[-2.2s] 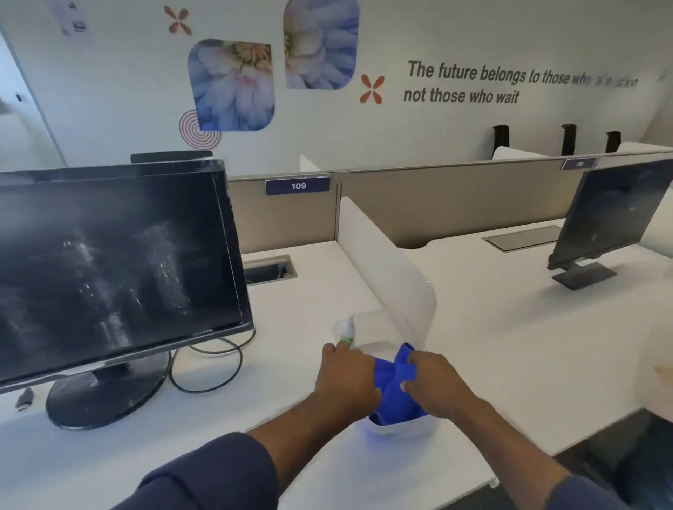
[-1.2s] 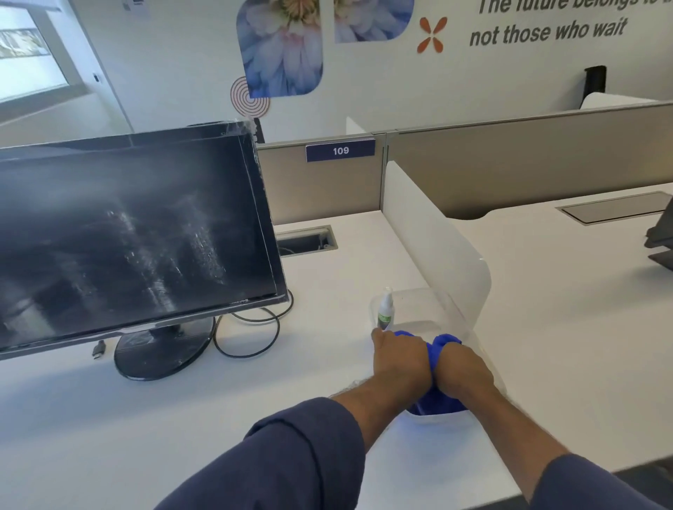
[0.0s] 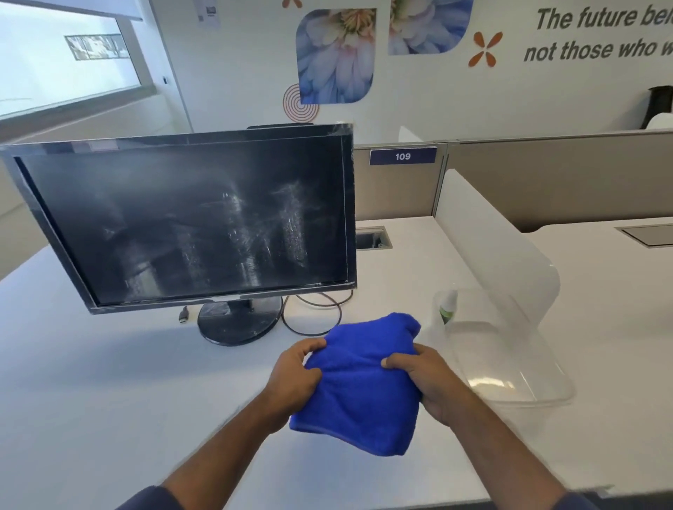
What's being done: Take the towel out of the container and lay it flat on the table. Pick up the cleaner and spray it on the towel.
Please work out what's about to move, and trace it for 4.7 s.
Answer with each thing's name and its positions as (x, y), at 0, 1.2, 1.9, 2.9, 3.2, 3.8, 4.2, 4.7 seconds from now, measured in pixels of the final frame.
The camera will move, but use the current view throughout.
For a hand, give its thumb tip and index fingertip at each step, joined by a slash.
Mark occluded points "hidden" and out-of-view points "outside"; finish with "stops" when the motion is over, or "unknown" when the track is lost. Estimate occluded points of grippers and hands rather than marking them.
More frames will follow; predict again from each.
blue microfiber towel: (361, 385) (336, 418) (305, 411) (324, 417) stops
small white spray bottle: (448, 308) (448, 308) (448, 308) (448, 308) (448, 308) (447, 301) (405, 308) (355, 385)
small clear bottle cap: (452, 295) (452, 295) (452, 295) (452, 295) (453, 291) (455, 283) (417, 273) (337, 336)
left hand: (311, 374)/(327, 341) (338, 355)/(347, 364) (224, 332)/(234, 347) (324, 405)/(311, 374) (329, 393)/(315, 368) (337, 375)/(327, 356) (345, 335)/(345, 324) (337, 327)/(347, 330)
right hand: (380, 363)/(380, 350) (341, 355)/(340, 356) (414, 337)/(411, 338) (380, 360)/(387, 343) (452, 297)/(464, 290) (450, 289)/(453, 290) (413, 284)/(412, 286) (352, 344)/(338, 335)

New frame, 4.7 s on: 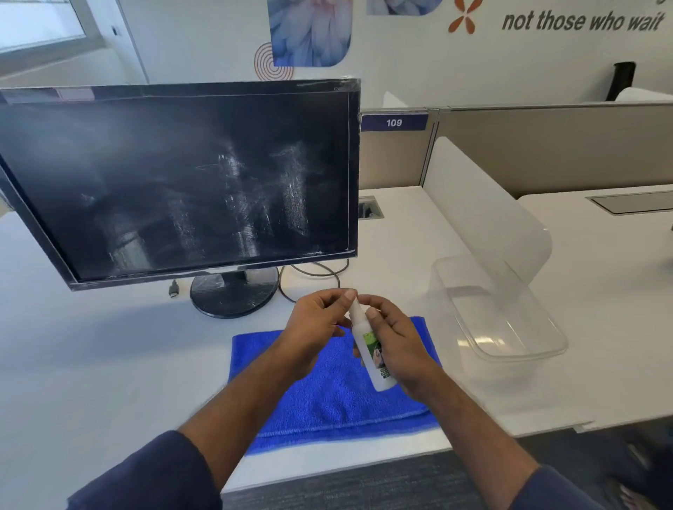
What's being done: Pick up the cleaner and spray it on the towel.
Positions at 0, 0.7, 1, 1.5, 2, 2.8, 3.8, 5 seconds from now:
small white spray bottle: (371, 347) (362, 375) (371, 378) (374, 364) (373, 361) (382, 365) (420, 356) (384, 348)
small clear bottle cap: (352, 301) (312, 321) (291, 340) hidden hidden hidden (290, 369) (287, 369)
left hand: (352, 293)/(360, 295) (307, 306)/(319, 311) (285, 327)/(299, 331) (338, 369)/(344, 381) (365, 384)/(369, 395) (316, 385)/(299, 355) (311, 387)/(296, 361) (310, 386)/(296, 363)
right hand: (368, 308)/(353, 300) (352, 339)/(342, 311) (364, 355)/(350, 321) (355, 335)/(366, 306) (358, 347)/(371, 303) (377, 372)/(372, 328) (410, 366)/(414, 325) (381, 359)/(374, 319)

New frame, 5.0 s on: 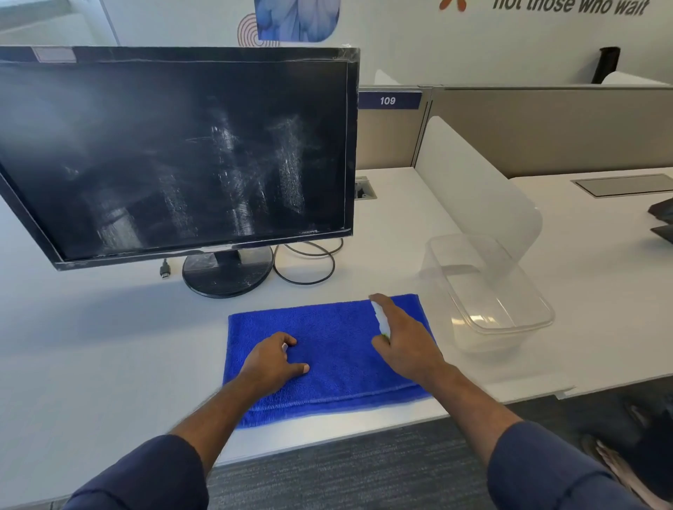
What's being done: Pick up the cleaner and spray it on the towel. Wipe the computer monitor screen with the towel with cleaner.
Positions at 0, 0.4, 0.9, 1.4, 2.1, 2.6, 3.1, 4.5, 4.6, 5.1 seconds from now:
blue microfiber towel: (330, 358) (330, 358) (330, 358) (330, 358) (330, 358) (330, 358) (330, 358) (316, 376) (312, 382) (310, 369)
small white spray bottle: (383, 323) (404, 309) (408, 331) (403, 317) (403, 254) (398, 251) stops
small clear bottle cap: (285, 346) (285, 346) (285, 347) (303, 320) (327, 283) (349, 279) (361, 268) (359, 276) stops
left hand: (308, 362)/(294, 341) (308, 362)/(294, 340) (308, 363)/(294, 342) (288, 328)/(301, 337) (343, 283)/(329, 281) (354, 283)/(354, 274) (368, 270)/(361, 265) (312, 344)/(285, 344) (308, 350)/(281, 352) (312, 326)/(315, 327)
right hand: (379, 333)/(372, 295) (399, 318)/(398, 284) (400, 342)/(400, 305) (393, 322)/(398, 284) (393, 256)/(400, 238) (387, 256)/(403, 237) (386, 280)/(418, 255) (371, 366)/(393, 393) (378, 372)/(397, 409) (349, 379)/(353, 400)

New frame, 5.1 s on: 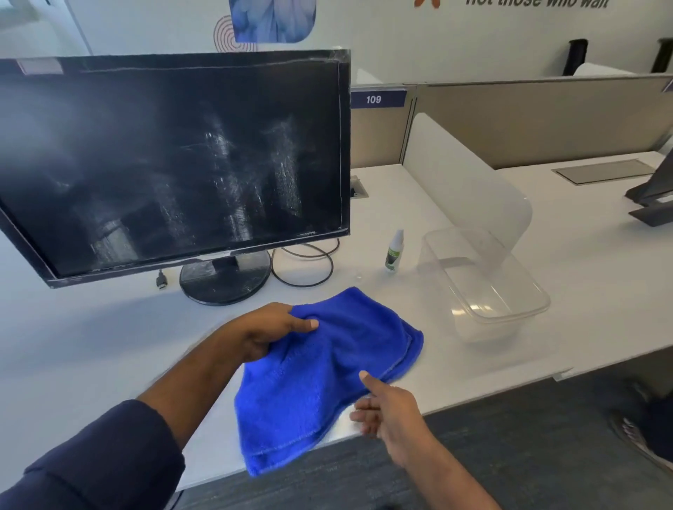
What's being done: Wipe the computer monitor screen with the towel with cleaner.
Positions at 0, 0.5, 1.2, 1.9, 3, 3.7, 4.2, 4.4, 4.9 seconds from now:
blue microfiber towel: (319, 370) (321, 335) (322, 305) (316, 318) (290, 276) (271, 241) (252, 113) (205, 98) (131, 116)
left hand: (318, 327)/(321, 328) (310, 284)/(320, 291) (272, 273)/(272, 278) (285, 295)/(283, 273) (241, 318)/(245, 313) (164, 247)/(168, 247) (24, 192)/(18, 184) outside outside
right hand: (358, 377)/(363, 397) (352, 317)/(330, 319) (371, 269)/(376, 284) (356, 274)/(351, 274) (303, 250)/(287, 257) (326, 193)/(292, 194) (204, 157)/(224, 110) (173, 159)/(177, 78) (47, 168)/(71, 92)

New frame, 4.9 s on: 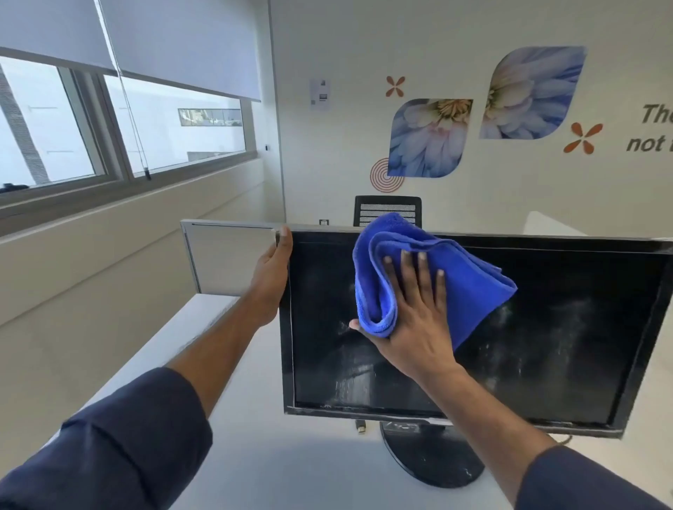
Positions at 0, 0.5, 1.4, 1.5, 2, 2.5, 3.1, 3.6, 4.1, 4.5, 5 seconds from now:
blue microfiber towel: (426, 279) (352, 327) (351, 283) (342, 286) (345, 347) (341, 365) (333, 311) (337, 299) (330, 335) (353, 303) (349, 348)
left hand: (286, 223)/(309, 237) (281, 230)/(314, 238) (276, 234)/(311, 239) (277, 233)/(310, 240) (274, 231)/(311, 239) (274, 233)/(309, 241) (274, 234)/(313, 256) (278, 235)/(313, 249) (276, 237)/(308, 243) (280, 244)/(314, 252) (279, 310)/(311, 315)
right hand: (354, 318)/(391, 257) (335, 356)/(322, 309) (306, 305)/(321, 251) (289, 309)/(307, 251) (332, 369)/(311, 335) (329, 389)/(311, 349) (299, 338)/(303, 292) (305, 320)/(305, 268) (299, 395)/(307, 307) (326, 307)/(346, 262) (299, 364)/(297, 325)

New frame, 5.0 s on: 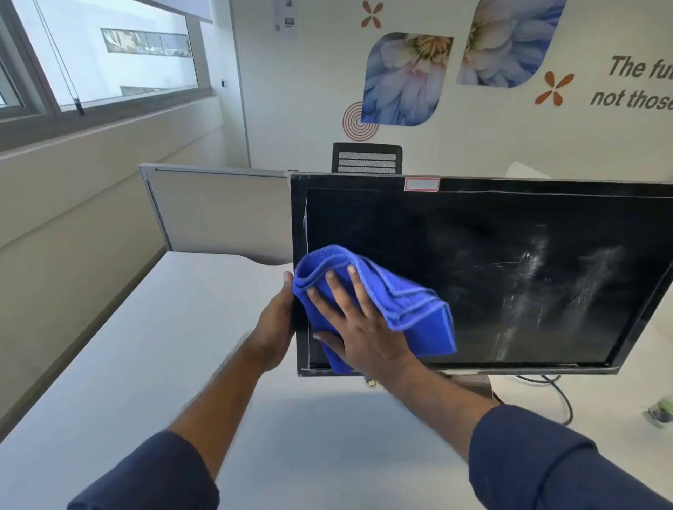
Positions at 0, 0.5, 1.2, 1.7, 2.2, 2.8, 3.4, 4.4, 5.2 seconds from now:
blue microfiber towel: (373, 307) (372, 372) (410, 381) (456, 274) (424, 365) (374, 382) (367, 387) (436, 329) (440, 326)
right hand: (318, 327)/(315, 284) (336, 383)/(321, 353) (374, 390)/(368, 358) (397, 276)/(425, 233) (407, 371)/(387, 353) (356, 387)/(339, 365) (355, 386)/(326, 356) (410, 344)/(385, 318) (409, 347)/(392, 311)

